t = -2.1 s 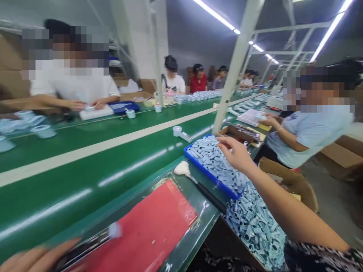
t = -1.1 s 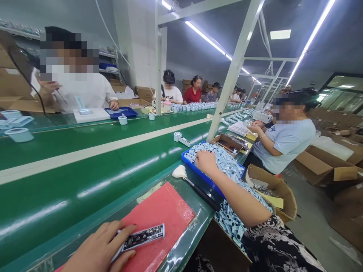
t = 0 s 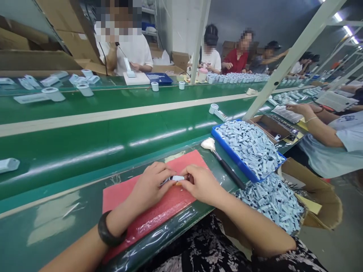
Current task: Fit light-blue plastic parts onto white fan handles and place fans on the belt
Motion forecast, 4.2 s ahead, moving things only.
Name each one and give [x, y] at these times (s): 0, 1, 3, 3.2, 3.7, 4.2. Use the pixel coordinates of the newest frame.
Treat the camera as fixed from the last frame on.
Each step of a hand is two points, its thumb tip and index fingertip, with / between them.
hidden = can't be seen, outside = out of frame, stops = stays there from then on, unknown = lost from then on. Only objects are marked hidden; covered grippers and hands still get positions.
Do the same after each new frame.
white handheld fan: [169, 181] [174, 188] [167, 171] [166, 177] stops
light-blue plastic handle cover: [178, 178] [183, 184] [173, 175] [171, 179] stops
small dark button: hidden hidden [224, 110] [182, 166] [170, 173] [169, 175]
left hand: [175, 180]/[176, 177] [174, 198]/[175, 186] [163, 177]/[156, 157] [164, 179]/[156, 157] [165, 180]/[160, 157] [166, 180]/[160, 158]
right hand: [180, 180]/[181, 181] [177, 190]/[175, 181] [226, 112]/[224, 114] [186, 164]/[184, 168] [172, 171]/[173, 176] [172, 170]/[173, 174]

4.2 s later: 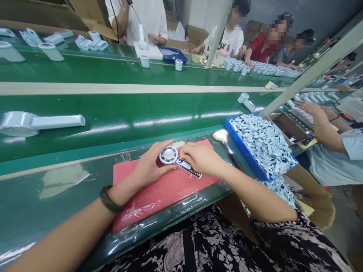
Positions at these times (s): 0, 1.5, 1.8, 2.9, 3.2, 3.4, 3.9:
white handheld fan: [179, 161] [178, 161] [178, 160] [194, 102] stops
white handheld fan: [39, 123] [39, 123] [39, 123] hidden hidden [177, 168] [174, 166]
light-blue plastic handle cover: hidden hidden hidden hidden [240, 124] [194, 148] [178, 165]
right hand: [183, 155]/[184, 160] [185, 154]/[187, 158] [186, 174]/[183, 161] [251, 127]/[253, 125] [234, 126]/[233, 123] [198, 147]/[194, 142] [181, 168]/[178, 165]

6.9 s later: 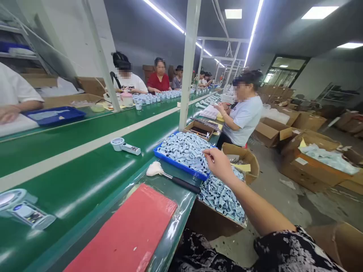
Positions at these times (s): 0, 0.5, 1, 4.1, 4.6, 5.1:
white handheld fan: hidden hidden [103, 270] outside stops
light-blue plastic handle cover: hidden hidden hidden [165, 185] [149, 223] [150, 222]
right hand: [205, 156]/[201, 155] [202, 159]/[201, 154] [158, 183]/[159, 181] [165, 187]/[165, 187] [151, 226]/[147, 217] [153, 221]/[150, 220]

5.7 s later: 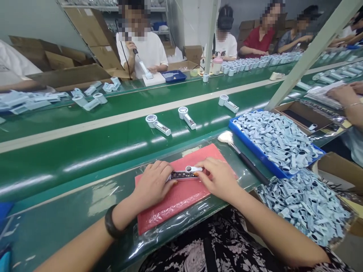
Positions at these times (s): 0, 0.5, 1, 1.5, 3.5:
white handheld fan: [178, 175] [175, 178] [180, 186] [177, 182] [146, 125]
light-blue plastic handle cover: [193, 168] [179, 177] [185, 182] [182, 180] hidden
left hand: [176, 179]/[174, 175] [174, 178]/[177, 178] [177, 190]/[181, 183] [179, 187]/[182, 181] [172, 183]/[186, 177]
right hand: [196, 172]/[194, 171] [181, 176]/[182, 179] [183, 189]/[178, 180] [183, 184]/[178, 177] [233, 149]/[231, 148]

